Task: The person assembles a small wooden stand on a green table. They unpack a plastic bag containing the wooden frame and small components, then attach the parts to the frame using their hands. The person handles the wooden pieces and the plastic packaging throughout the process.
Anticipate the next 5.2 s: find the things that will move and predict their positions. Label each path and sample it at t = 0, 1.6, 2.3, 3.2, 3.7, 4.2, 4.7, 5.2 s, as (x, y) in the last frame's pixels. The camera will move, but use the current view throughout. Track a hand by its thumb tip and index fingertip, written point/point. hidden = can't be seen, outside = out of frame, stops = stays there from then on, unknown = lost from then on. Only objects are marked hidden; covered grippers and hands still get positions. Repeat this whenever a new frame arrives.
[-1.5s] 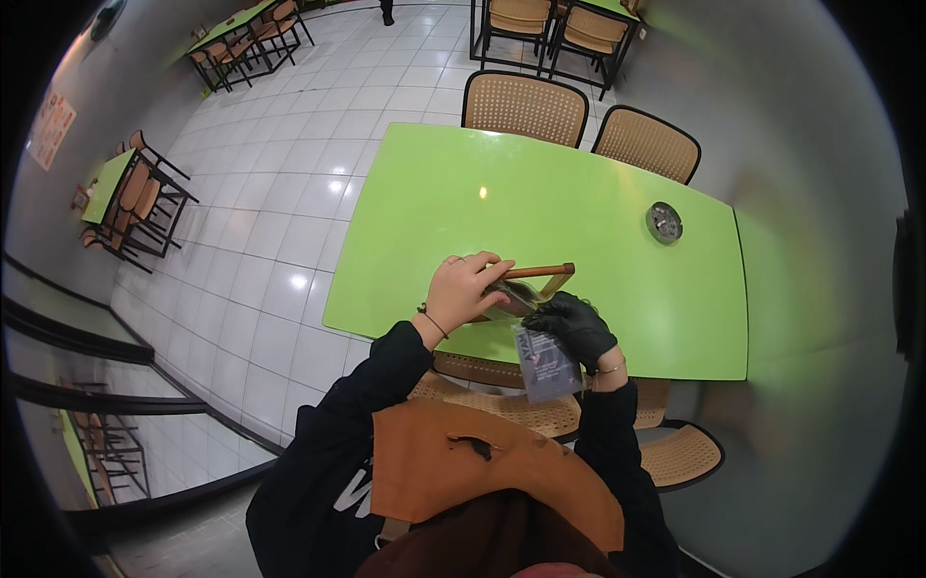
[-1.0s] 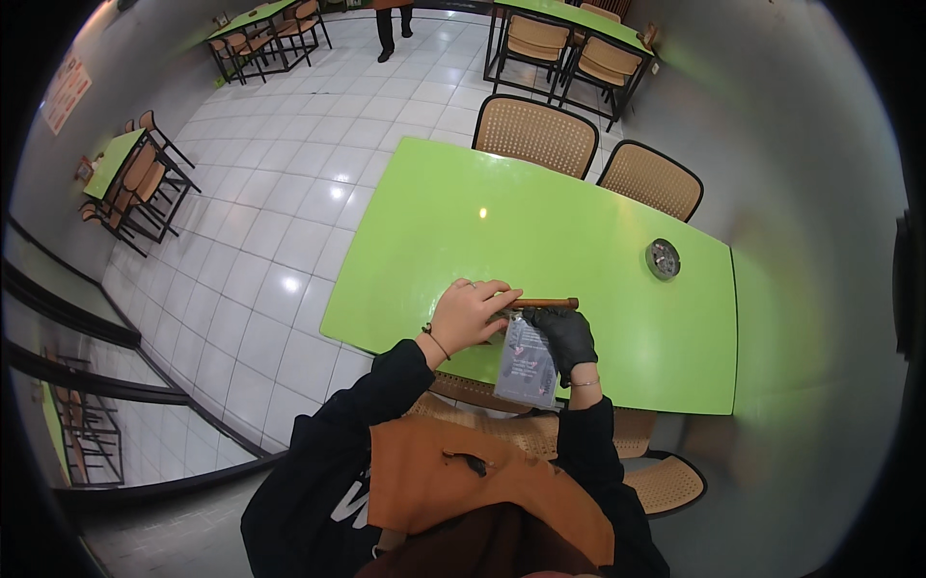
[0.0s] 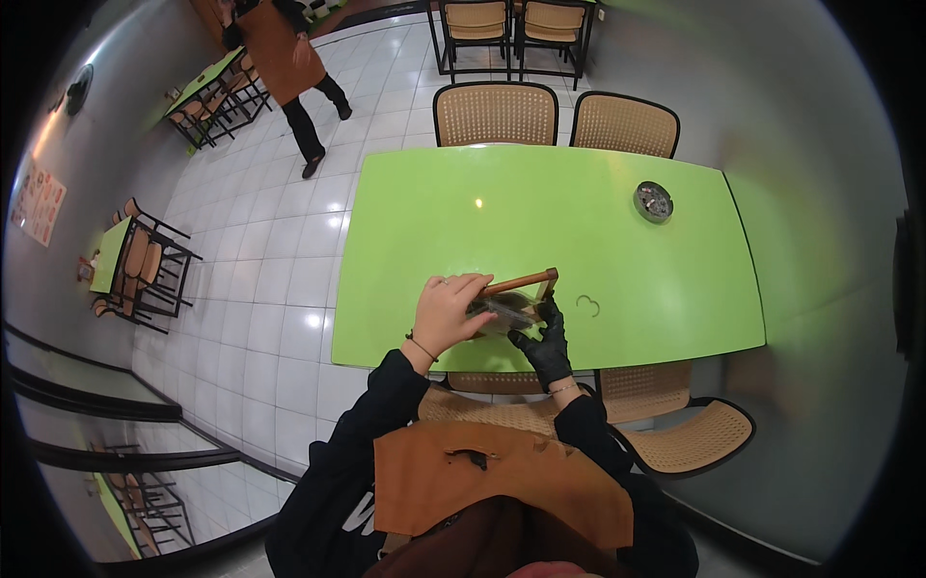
wooden menu stand: (515, 296) (499, 275) (500, 282) (508, 282) (501, 292) (520, 287) (498, 313) (501, 298)
laminated menu cards: (506, 314) (479, 327) (490, 309) (491, 318) (491, 318) (516, 292) (501, 310) (488, 295)
metal binder ring: (587, 305) (587, 305) (587, 305) (587, 305) (583, 302) (572, 310) (581, 319) (521, 293)
left hand: (493, 313)/(491, 278) (478, 294)/(479, 288) (475, 294)/(475, 291) (473, 292)/(470, 285) (445, 280)/(448, 283) (498, 287)/(497, 267) (484, 294)/(502, 284) (504, 324)/(470, 275)
right hand: (515, 332)/(543, 302) (486, 297)/(490, 292) (491, 301)/(492, 298) (486, 302)/(490, 299) (591, 307)/(596, 298) (577, 318)/(579, 315) (580, 327)/(583, 316) (518, 312)/(514, 303)

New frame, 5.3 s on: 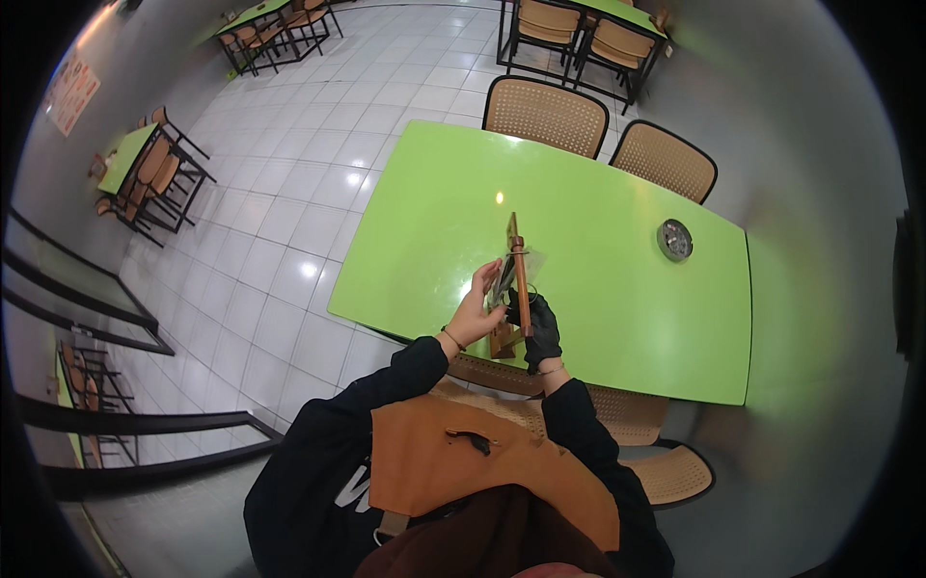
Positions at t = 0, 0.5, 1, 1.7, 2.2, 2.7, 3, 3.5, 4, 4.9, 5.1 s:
left hand: (505, 305)/(495, 262) (491, 304)/(482, 283) (487, 303)/(482, 291) (496, 311)/(492, 306) (498, 312)/(495, 303) (495, 304)/(492, 298) (497, 306)/(497, 299) (503, 301)/(498, 261) (489, 289)/(486, 275) (482, 302)/(482, 292) (483, 301)/(481, 294)

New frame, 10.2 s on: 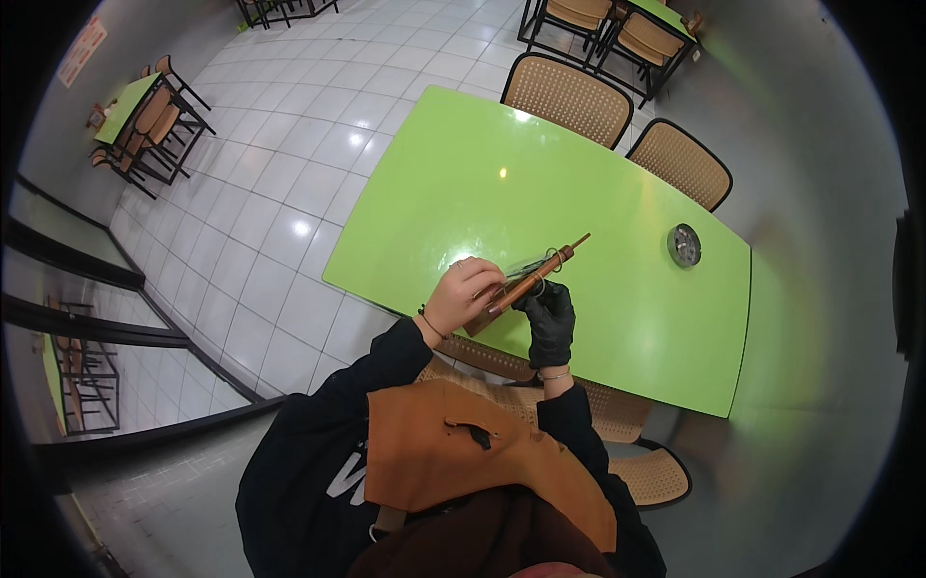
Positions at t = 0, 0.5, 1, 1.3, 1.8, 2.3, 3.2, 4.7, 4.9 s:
laminated menu cards: (518, 273) (523, 276) (528, 263) (531, 256) (515, 279) (516, 277) (516, 280) (516, 270) (516, 269)
metal binder ring: (537, 289) (540, 292) (549, 298) (555, 295) (545, 294) (537, 285) (539, 288) (517, 296) (514, 295)
left hand: (495, 286)/(501, 280) (493, 298)/(504, 288) (511, 303)/(527, 273) (514, 300)/(534, 268) (499, 278)/(500, 268) (498, 286)/(497, 279) (497, 286)/(505, 279) (499, 282)/(497, 268) (497, 283)/(497, 271)
right hand: (529, 297)/(534, 290) (529, 298)/(536, 294) (537, 305)/(548, 300) (538, 302)/(549, 299) (537, 304)/(545, 294) (527, 294)/(534, 286) (531, 296)/(539, 290) (522, 307)/(518, 299) (521, 308)/(515, 302)

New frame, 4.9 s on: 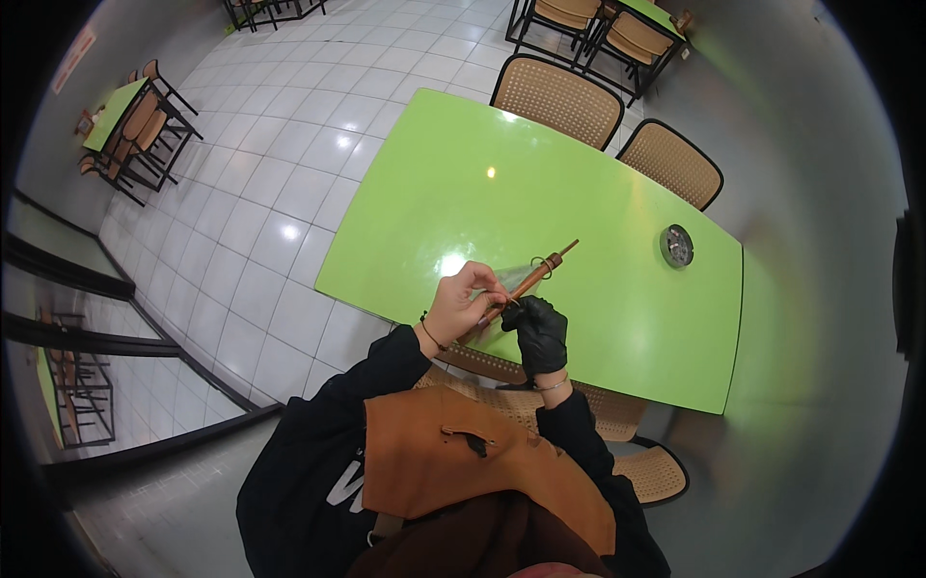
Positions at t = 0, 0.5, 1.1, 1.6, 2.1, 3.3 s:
wooden menu stand: (518, 290) (520, 295) (514, 293) (519, 297) (604, 299) (573, 310)
laminated menu cards: (511, 277) (518, 285) (510, 283) (512, 285) (612, 281) (566, 317)
round metal ashtray: (676, 246) (676, 246) (676, 246) (676, 246) (676, 246) (627, 263)
left hand: (492, 292)/(491, 280) (501, 290)/(493, 280) (501, 301)/(495, 301) (502, 311)/(507, 295) (511, 322)/(513, 305) (535, 302)/(546, 283)
right hand: (516, 316)/(510, 310) (509, 322)/(497, 313) (505, 316)/(495, 318) (491, 351)/(518, 327) (574, 336)/(590, 327) (639, 275)/(643, 269)

